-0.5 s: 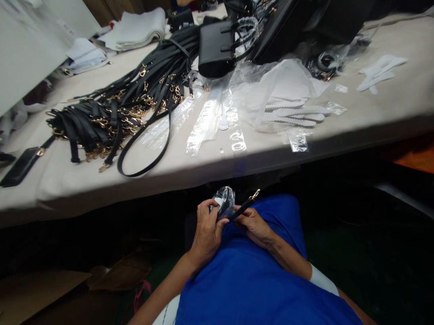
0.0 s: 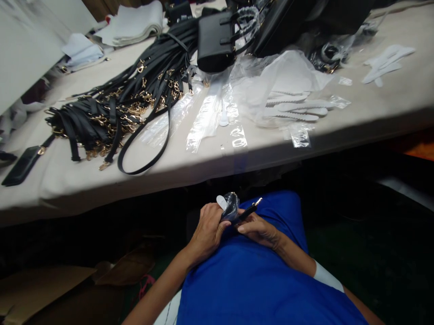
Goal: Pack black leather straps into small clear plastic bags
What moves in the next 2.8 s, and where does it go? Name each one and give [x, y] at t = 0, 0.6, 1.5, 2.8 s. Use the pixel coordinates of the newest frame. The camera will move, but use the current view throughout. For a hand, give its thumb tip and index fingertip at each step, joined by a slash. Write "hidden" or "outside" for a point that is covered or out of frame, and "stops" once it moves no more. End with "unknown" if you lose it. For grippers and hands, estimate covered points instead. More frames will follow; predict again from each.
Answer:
coiled black strap in clear plastic: [230, 207] [232, 207] [233, 211] [218, 238]
white serrated tie strip: [222, 202] [226, 205] [230, 208] [216, 223]
left hand: [229, 222]/[230, 216] [241, 222]/[236, 218] [230, 217]/[230, 208] [214, 226]/[214, 227]
right hand: [238, 228]/[227, 214] [240, 214]/[238, 222] [239, 225]/[239, 220] [216, 224]/[219, 228]

